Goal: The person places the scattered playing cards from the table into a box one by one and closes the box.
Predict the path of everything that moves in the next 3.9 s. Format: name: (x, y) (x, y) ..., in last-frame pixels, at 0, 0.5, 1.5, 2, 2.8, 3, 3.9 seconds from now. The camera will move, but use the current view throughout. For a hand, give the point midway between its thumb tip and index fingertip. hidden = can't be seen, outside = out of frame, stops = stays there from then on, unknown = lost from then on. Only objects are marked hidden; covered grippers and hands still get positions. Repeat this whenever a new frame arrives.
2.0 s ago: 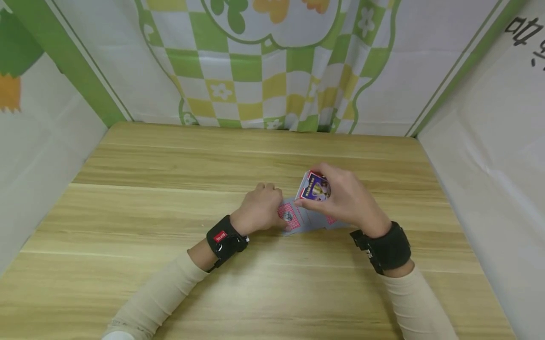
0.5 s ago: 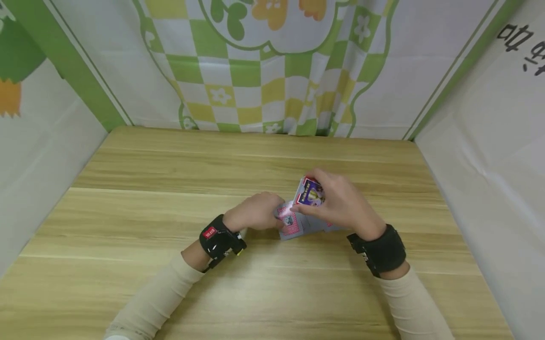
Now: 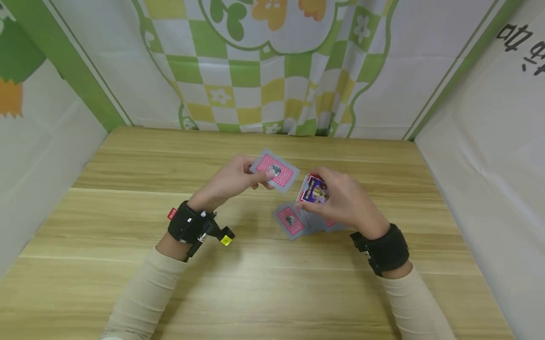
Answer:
red-backed playing card: (275, 171) (279, 180) (297, 183) (305, 187) hidden hidden hidden
left hand: (268, 176) (271, 183) (289, 184) (288, 186) (280, 219) stops

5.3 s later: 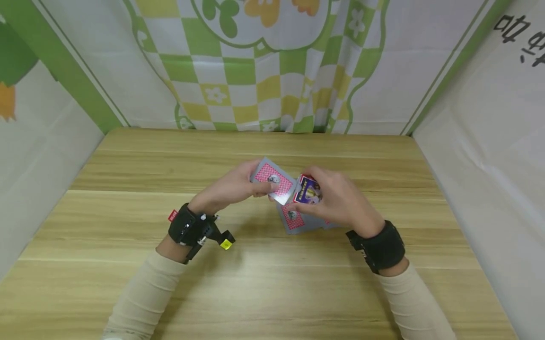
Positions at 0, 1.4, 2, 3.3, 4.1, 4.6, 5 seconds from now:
red-backed playing card: (274, 179) (299, 188) hidden hidden hidden hidden hidden
red-backed playing card: (293, 216) (293, 216) (293, 216) (284, 198) (276, 179) (279, 182) (293, 188)
left hand: (270, 183) (287, 188) (287, 200) (276, 195) (271, 176) (274, 178) (284, 186)

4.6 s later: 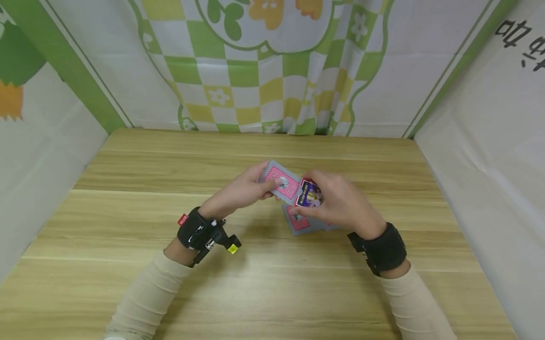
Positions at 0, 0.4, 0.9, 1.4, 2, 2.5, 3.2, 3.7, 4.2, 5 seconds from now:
purple playing card box: (310, 195) (308, 195) (312, 192) (317, 187) (313, 190) (313, 191) (316, 189) (316, 189) (312, 193) (317, 186)
red-backed playing card: (282, 182) (295, 189) (303, 189) hidden hidden hidden hidden hidden hidden hidden
red-backed playing card: (298, 217) (298, 217) (298, 217) (298, 217) (297, 218) (293, 219) (289, 198) (279, 177) (283, 180) (308, 183)
left hand: (276, 179) (286, 186) (287, 189) (289, 199) (287, 214) (285, 217) (284, 196) (273, 174) (277, 174) (296, 182)
right hand: (290, 197) (290, 196) (293, 193) (298, 190) (295, 192) (294, 193) (296, 191) (297, 192) (292, 195) (300, 187)

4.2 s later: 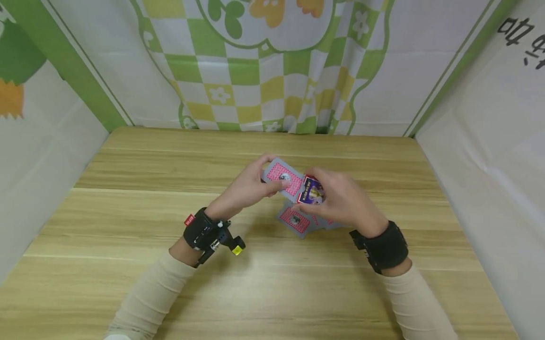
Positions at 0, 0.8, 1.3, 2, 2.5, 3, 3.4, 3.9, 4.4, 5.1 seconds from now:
purple playing card box: (313, 192) (318, 184) (320, 184) (315, 188) (312, 191) (315, 189) (316, 187) (316, 187) (314, 192) (312, 194)
red-backed playing card: (284, 178) (309, 182) hidden hidden hidden hidden hidden hidden hidden hidden
red-backed playing card: (295, 220) (295, 220) (295, 220) (296, 220) (294, 226) (282, 203) (283, 179) (282, 178) (286, 190) (281, 194)
left hand: (278, 173) (297, 181) (290, 204) (285, 217) (282, 224) (281, 208) (278, 183) (278, 182) (281, 194) (277, 201)
right hand: (292, 194) (300, 186) (302, 186) (298, 191) (295, 192) (298, 190) (299, 191) (299, 191) (293, 193) (291, 198)

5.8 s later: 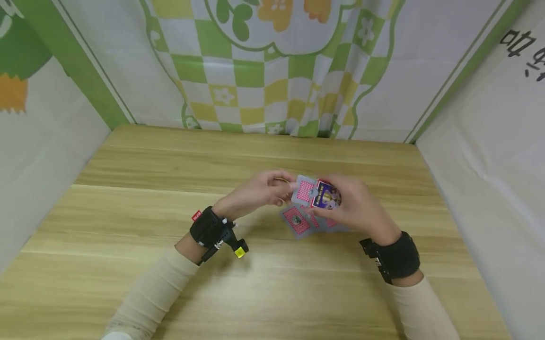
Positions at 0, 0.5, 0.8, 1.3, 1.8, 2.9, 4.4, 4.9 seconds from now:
purple playing card box: (327, 196) (335, 195) (328, 194) (343, 183) (335, 186) (327, 191) stops
red-backed playing card: (297, 221) (297, 221) (297, 221) (297, 221) (296, 219) (294, 180) (296, 178) (299, 183)
left hand: (289, 187) (311, 186) (309, 189) (283, 218) (286, 222) (289, 182) (291, 179) (297, 183)
right hand: (305, 198) (311, 197) (304, 195) (322, 185) (317, 188) (309, 194) stops

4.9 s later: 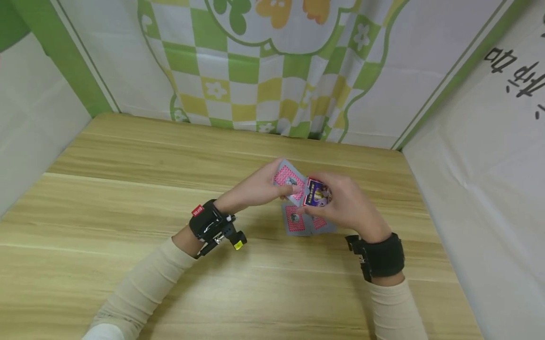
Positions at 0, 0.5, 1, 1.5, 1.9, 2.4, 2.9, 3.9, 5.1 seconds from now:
purple playing card box: (318, 194) (321, 191) (315, 186) (325, 183) (328, 184) (323, 186) (322, 187) stops
red-backed playing card: (290, 182) (293, 177) (303, 181) hidden hidden hidden hidden hidden hidden
red-backed playing card: (295, 218) (295, 218) (295, 218) (295, 218) (295, 218) (296, 217) (293, 223) (287, 178) (295, 171)
left hand: (288, 183) (288, 176) (292, 172) (296, 187) (278, 223) (281, 219) (279, 224) (282, 170) (288, 162)
right hand: (296, 196) (298, 192) (297, 187) (306, 184) (308, 184) (303, 186) (302, 187) stops

